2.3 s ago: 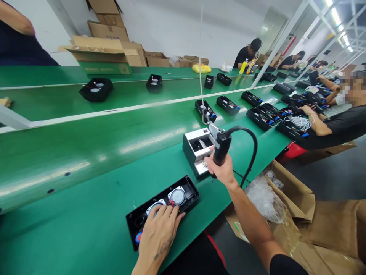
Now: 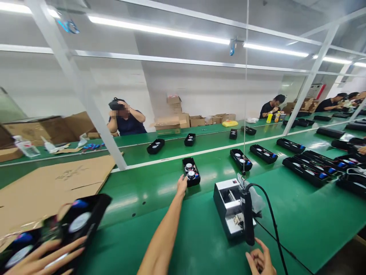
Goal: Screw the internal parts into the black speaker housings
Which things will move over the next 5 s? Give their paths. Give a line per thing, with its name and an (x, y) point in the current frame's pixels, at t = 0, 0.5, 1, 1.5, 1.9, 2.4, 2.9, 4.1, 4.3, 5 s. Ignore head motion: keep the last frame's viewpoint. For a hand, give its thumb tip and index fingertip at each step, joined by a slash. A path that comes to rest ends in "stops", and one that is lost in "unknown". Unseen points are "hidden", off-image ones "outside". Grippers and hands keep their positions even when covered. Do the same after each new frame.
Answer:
black electric screwdriver: (248, 215) (248, 215) (248, 215) (248, 215) (248, 215) (248, 215) (248, 215) (248, 215) (252, 210) (256, 204)
black speaker housing: (79, 225) (79, 225) (120, 259) (179, 270) (179, 266) (182, 268) (185, 268) (188, 271) (188, 266) (195, 256)

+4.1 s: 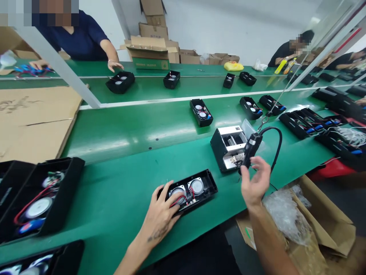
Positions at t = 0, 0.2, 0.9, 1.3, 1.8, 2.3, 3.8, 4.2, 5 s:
black electric screwdriver: (250, 150) (248, 152) (263, 146) (249, 183) (250, 180) (252, 177) (256, 151) (234, 183) (205, 200)
black speaker housing: (188, 193) (187, 191) (193, 185) (193, 187) (189, 187) (193, 187) (195, 185) (191, 187) (191, 185)
left hand: (178, 208)/(179, 208) (178, 208)/(179, 208) (188, 198)/(187, 201) (191, 203)/(189, 203) (190, 201)/(194, 195) (188, 199)/(189, 200) (187, 197)/(186, 200) (192, 203)/(191, 201) (186, 200)/(193, 194)
right hand: (237, 166)/(246, 156) (243, 157)/(248, 152) (241, 147)/(247, 148) (216, 187)/(224, 173) unknown

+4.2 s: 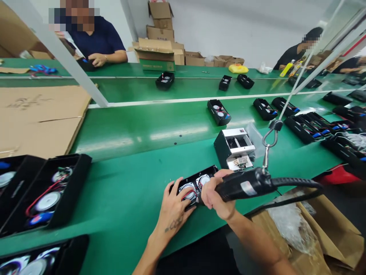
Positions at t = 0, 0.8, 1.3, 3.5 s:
black electric screwdriver: (240, 186) (210, 201) (258, 182) (242, 192)
black speaker housing: (194, 188) (192, 186) (203, 186) (212, 182)
left hand: (194, 204)/(193, 202) (189, 200)/(196, 195) (186, 202)/(188, 202) (197, 196)/(199, 191)
right hand: (208, 190)/(216, 178) (182, 206)/(188, 197) (237, 170)/(239, 161) (213, 195)/(221, 186)

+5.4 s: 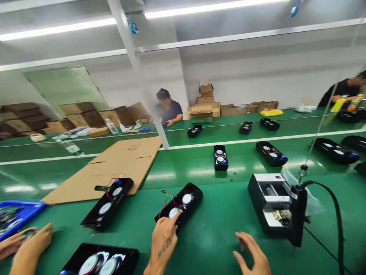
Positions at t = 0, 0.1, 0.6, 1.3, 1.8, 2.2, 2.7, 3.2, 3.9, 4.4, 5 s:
black electric screwdriver: (297, 215) (297, 215) (297, 215) (297, 215) (297, 215) (297, 215) (297, 215) (297, 215) (298, 209) (355, 221) (321, 235)
black speaker housing: (180, 208) (202, 217) (225, 226) (218, 224) (218, 222) (222, 220) (224, 220) (222, 221) (226, 222) (243, 217) (241, 218)
left hand: (172, 222)/(178, 215) (185, 234)/(196, 227) (208, 259)/(219, 259) (208, 256)/(210, 248) (209, 258)/(215, 254) (209, 256)/(215, 254) (210, 250)/(214, 248) (213, 254)/(215, 247) (213, 256)/(211, 255) (219, 248)/(217, 250) (225, 249)/(222, 250)

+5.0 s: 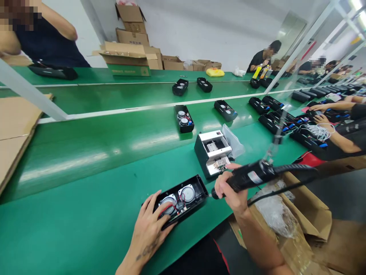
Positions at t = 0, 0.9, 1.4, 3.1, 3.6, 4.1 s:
black electric screwdriver: (245, 179) (217, 200) (212, 201) (188, 203) hidden hidden
black speaker housing: (177, 201) (175, 201) (174, 203) (170, 204) stops
left hand: (172, 216)/(169, 219) (172, 217)/(170, 219) (172, 216)/(170, 219) (173, 217)/(176, 209) (167, 218)/(176, 205) (169, 220)/(174, 211)
right hand: (218, 181)/(224, 169) (188, 202)/(195, 195) (198, 202)/(207, 185) (156, 218)/(165, 205) unknown

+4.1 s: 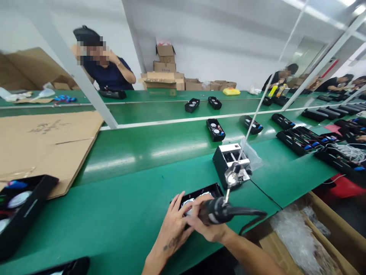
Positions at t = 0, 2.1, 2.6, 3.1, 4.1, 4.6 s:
black speaker housing: (197, 201) (196, 133) stops
black speaker housing: (18, 210) (18, 220) (179, 197) (199, 218) (198, 211) (197, 211)
left hand: (191, 219)/(196, 211) (49, 203)/(36, 207) unknown

